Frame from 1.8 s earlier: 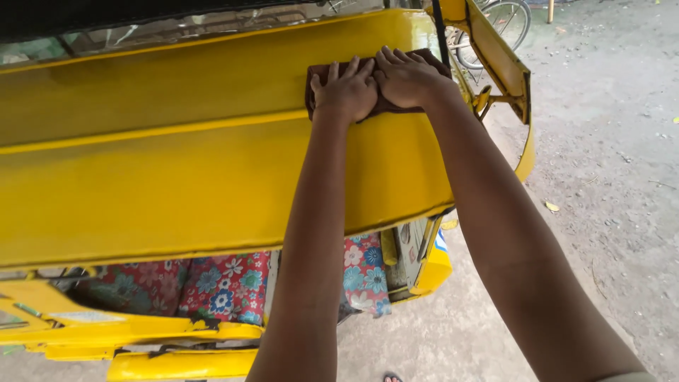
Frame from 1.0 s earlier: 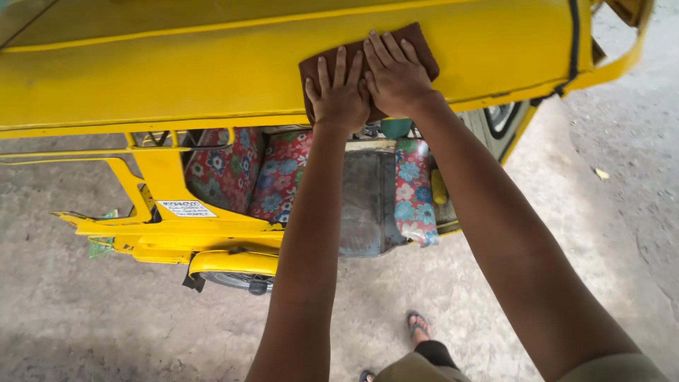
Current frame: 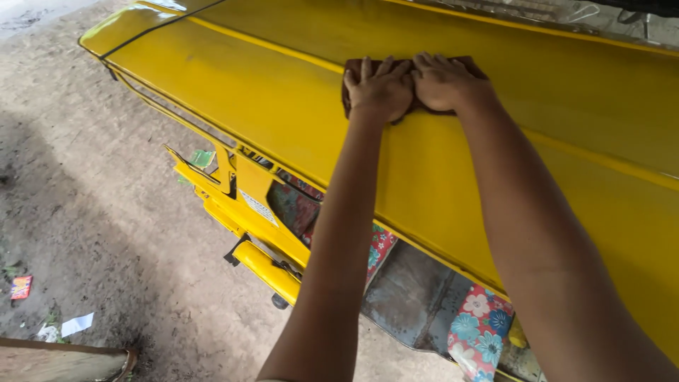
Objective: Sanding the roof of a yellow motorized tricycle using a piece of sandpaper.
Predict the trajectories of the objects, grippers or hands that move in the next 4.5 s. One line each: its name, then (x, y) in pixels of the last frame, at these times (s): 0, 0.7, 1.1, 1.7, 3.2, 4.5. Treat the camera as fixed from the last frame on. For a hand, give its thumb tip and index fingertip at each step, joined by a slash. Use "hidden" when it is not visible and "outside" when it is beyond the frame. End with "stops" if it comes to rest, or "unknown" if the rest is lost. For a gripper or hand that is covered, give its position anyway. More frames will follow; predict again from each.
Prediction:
brown folded sandpaper sheet: (412, 87) (362, 118) (332, 94) (315, 44) (271, 49) (229, 78)
left hand: (407, 75)/(406, 58) (354, 121)/(358, 94) (324, 92)/(327, 67) (308, 38)/(312, 25) (260, 44)/(267, 26) (217, 73)/(236, 56)
right hand: (416, 71)/(423, 51) (359, 116)/(370, 87) (328, 85)/(339, 59) (311, 33)/(323, 18) (263, 37)/(279, 22) (228, 72)/(247, 54)

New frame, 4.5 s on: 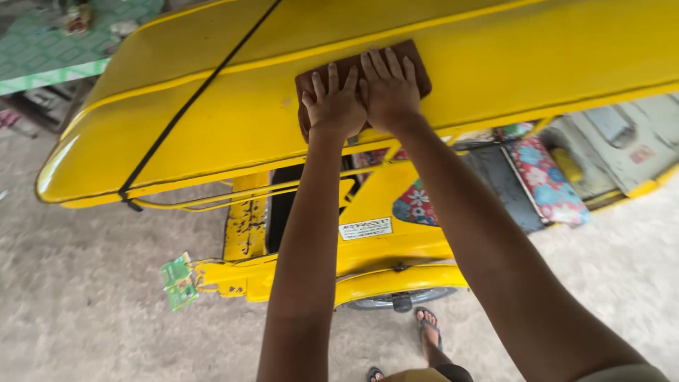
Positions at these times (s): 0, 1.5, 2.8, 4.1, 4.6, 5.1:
brown folded sandpaper sheet: (363, 89) (426, 29) outside (568, 43) outside outside
left hand: (362, 87)/(353, 65) (429, 24)/(419, 6) outside (574, 48)/(577, 14) outside outside
right hand: (362, 83)/(366, 54) (432, 20)/outside outside (586, 38)/(598, 4) outside outside

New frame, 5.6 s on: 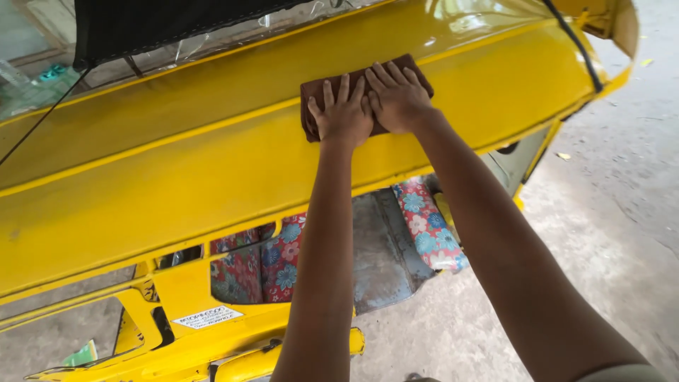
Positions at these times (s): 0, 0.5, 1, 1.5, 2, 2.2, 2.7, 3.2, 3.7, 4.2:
brown folded sandpaper sheet: (366, 98) (374, 118) (403, 62) (417, 31) (434, 49) (444, 59) (454, 71) (470, 24) outside (348, 40)
left hand: (366, 101)/(361, 77) (379, 119)/(376, 91) (403, 62)/(401, 39) (416, 23)/(413, 5) (435, 51)/(430, 29) (449, 61)/(446, 36) (459, 71)/(459, 44) (476, 13)/outside outside (347, 35)/(331, 26)
right hand: (371, 96)/(370, 69) (384, 115)/(386, 83) (409, 55)/(412, 30) (418, 23)/outside (441, 46)/(442, 21) (454, 57)/(457, 30) (465, 65)/(472, 36) (479, 9)/outside outside (350, 30)/(338, 21)

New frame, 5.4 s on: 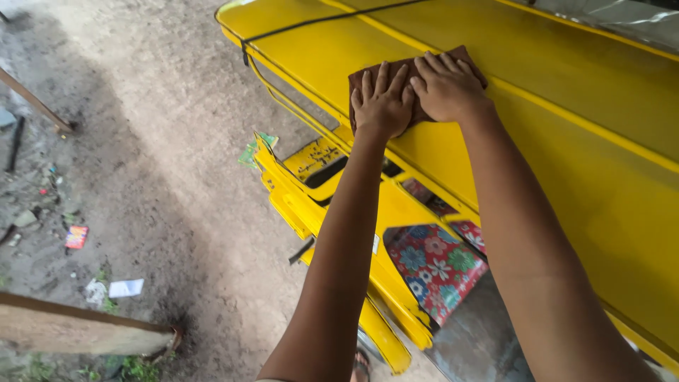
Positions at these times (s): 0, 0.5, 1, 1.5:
brown folded sandpaper sheet: (415, 91) (384, 40) (382, 54) (406, 105)
left hand: (412, 89)/(403, 65) (383, 32)/(379, 15) (381, 47)/(386, 30) (397, 106)/(417, 83)
right hand: (414, 79)/(419, 56) (385, 25)/(394, 8) (386, 43)/(402, 27) (407, 101)/(434, 80)

